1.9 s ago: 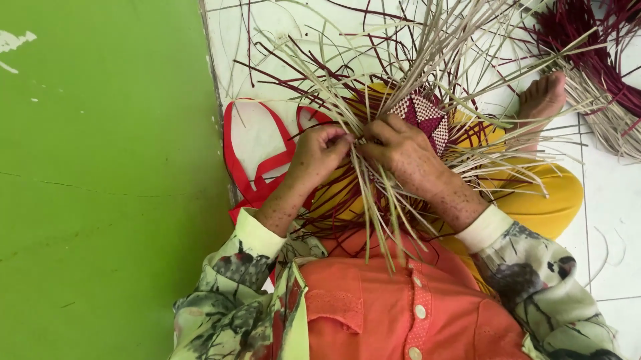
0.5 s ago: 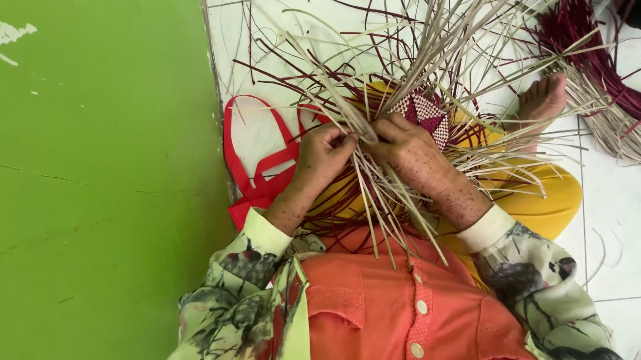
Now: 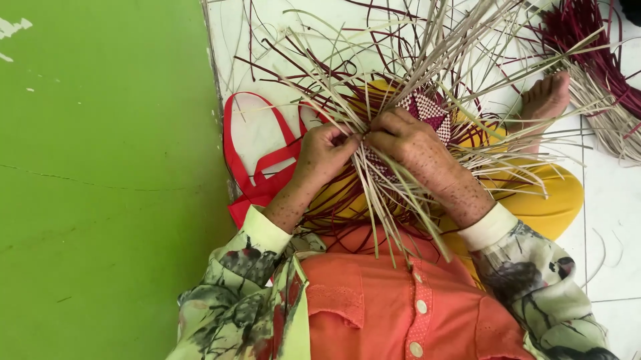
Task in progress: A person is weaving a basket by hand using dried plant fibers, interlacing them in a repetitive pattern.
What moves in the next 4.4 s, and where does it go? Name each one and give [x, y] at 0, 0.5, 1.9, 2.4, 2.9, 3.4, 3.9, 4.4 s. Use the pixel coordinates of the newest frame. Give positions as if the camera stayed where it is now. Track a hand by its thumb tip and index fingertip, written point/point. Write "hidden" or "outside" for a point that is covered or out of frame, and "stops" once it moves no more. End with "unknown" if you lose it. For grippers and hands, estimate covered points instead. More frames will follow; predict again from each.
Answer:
left hand: [359, 138]/[358, 140] [357, 137]/[360, 134] [367, 135]/[363, 142] [368, 136]/[366, 134] [367, 135]/[366, 130] [369, 132]/[358, 122] [370, 129]/[365, 124] [362, 134]/[355, 124]
right hand: [371, 145]/[370, 144] [370, 135]/[369, 132] [369, 128]/[367, 131] [382, 151]/[374, 151] [376, 135]/[368, 127] [375, 146]/[365, 121] [372, 143]/[366, 123] [377, 140]/[372, 131]

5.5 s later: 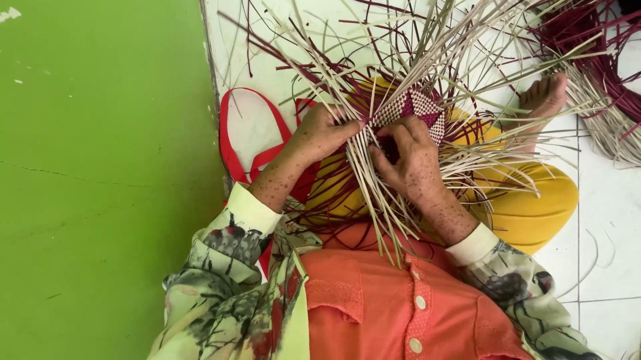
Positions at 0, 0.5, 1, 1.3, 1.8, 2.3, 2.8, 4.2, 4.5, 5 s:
partly woven maroon and cream basket: [404, 130] [403, 136] [403, 141] [406, 139] [406, 140] [408, 144] [408, 144] [401, 143] [403, 141] [405, 138]
left hand: [364, 117]/[357, 129] [373, 132]/[371, 142] [366, 152]/[365, 145] [363, 143]/[364, 137] [365, 142]/[368, 145] [367, 148]/[368, 125] [368, 146]/[372, 126] [353, 149]/[354, 148] [357, 150]/[359, 151] [360, 150]/[368, 145]
right hand: [375, 148]/[382, 137] [381, 154]/[384, 136] [381, 161]/[378, 143] [380, 157]/[377, 136] [380, 154]/[377, 136] [378, 141]/[377, 135] [397, 142]/[402, 156] [402, 155]/[407, 140] [369, 157]/[365, 152] [378, 154]/[373, 156]

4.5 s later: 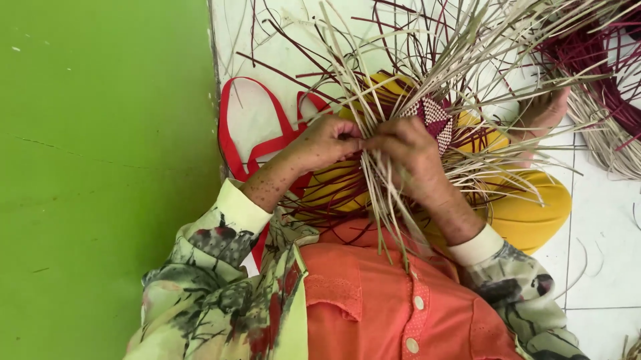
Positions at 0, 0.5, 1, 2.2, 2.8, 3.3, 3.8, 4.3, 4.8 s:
left hand: [360, 145]/[362, 146] [364, 144]/[372, 141] [370, 145]/[371, 142] [365, 133]/[366, 135] [362, 133]/[363, 135] [365, 130]/[365, 128] [376, 145]/[372, 143] [358, 135]/[362, 132] [364, 132]/[362, 131]
right hand: [373, 152]/[368, 147] [382, 150]/[376, 152] [377, 130]/[376, 130] [374, 137]/[372, 137] [372, 131]/[369, 119] [380, 142]/[380, 132] [380, 129]/[380, 127] [371, 138]/[374, 135] [370, 133]/[369, 127]

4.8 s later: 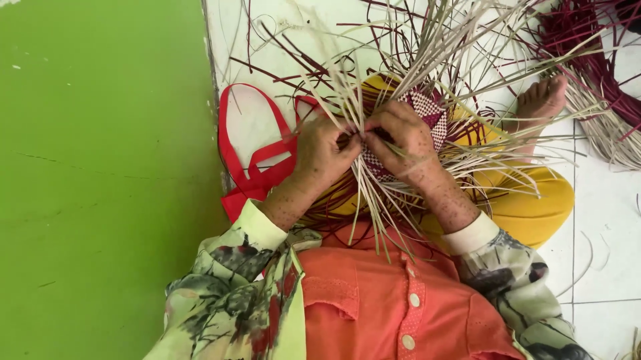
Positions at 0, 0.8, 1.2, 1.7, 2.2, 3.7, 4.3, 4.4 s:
left hand: [360, 135]/[359, 134] [364, 132]/[364, 130] [356, 138]/[360, 140] [368, 136]/[365, 136] [365, 140]/[362, 141] [368, 131]/[368, 129] [375, 137]/[373, 129] [370, 133]/[369, 127]
right hand: [367, 135]/[366, 129] [378, 133]/[372, 130] [371, 136]/[374, 132] [372, 140]/[370, 135] [363, 122]/[359, 120] [378, 150]/[374, 143] [372, 124]/[372, 124] [370, 115]/[365, 115]

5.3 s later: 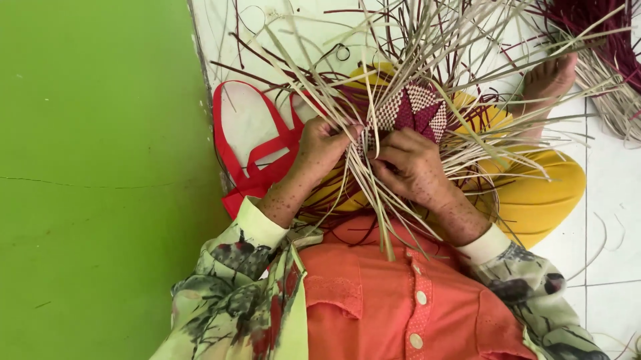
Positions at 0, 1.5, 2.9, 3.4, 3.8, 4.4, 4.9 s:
partly woven maroon and cream basket: [404, 126] [400, 133] [436, 168] [463, 188] [470, 169] [466, 126] [446, 119]
left hand: [362, 127]/[361, 123] [366, 119]/[362, 111] [385, 176]/[385, 174] [417, 203]/[412, 197] [421, 176]/[418, 173] [418, 139]/[414, 141] [398, 138]/[394, 135]
right hand: [374, 161]/[376, 162] [379, 133]/[374, 130] [413, 215]/[444, 174] [439, 207]/[452, 192] [461, 212]/[464, 222] [432, 149]/[443, 118] [416, 140]/[413, 127]

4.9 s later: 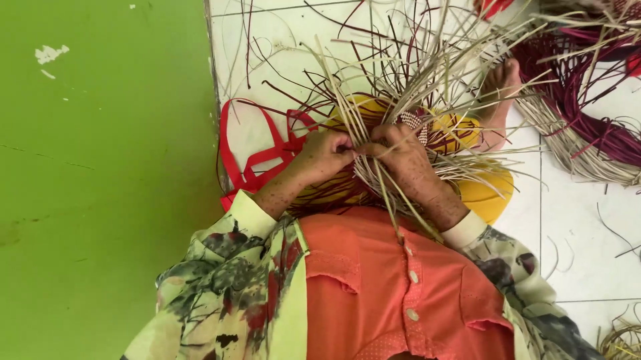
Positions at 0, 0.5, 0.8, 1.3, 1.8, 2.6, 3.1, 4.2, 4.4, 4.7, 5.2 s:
left hand: [355, 158]/[353, 155] [361, 155]/[363, 153] [358, 157]/[363, 154] [363, 161]/[361, 156] [361, 152]/[364, 151] [369, 152]/[369, 154] [374, 158]/[366, 162] [377, 159]/[377, 154] [377, 157]/[378, 156] [379, 146]/[375, 149] [369, 147]/[361, 156]
right hand: [369, 160]/[365, 150] [365, 151]/[366, 147] [368, 166]/[366, 164] [364, 138]/[365, 135] [372, 160]/[368, 161] [380, 161]/[374, 161] [380, 140]/[381, 141] [388, 154]/[389, 153] [386, 173]/[385, 174] [383, 145]/[387, 137] [384, 137]/[377, 127]

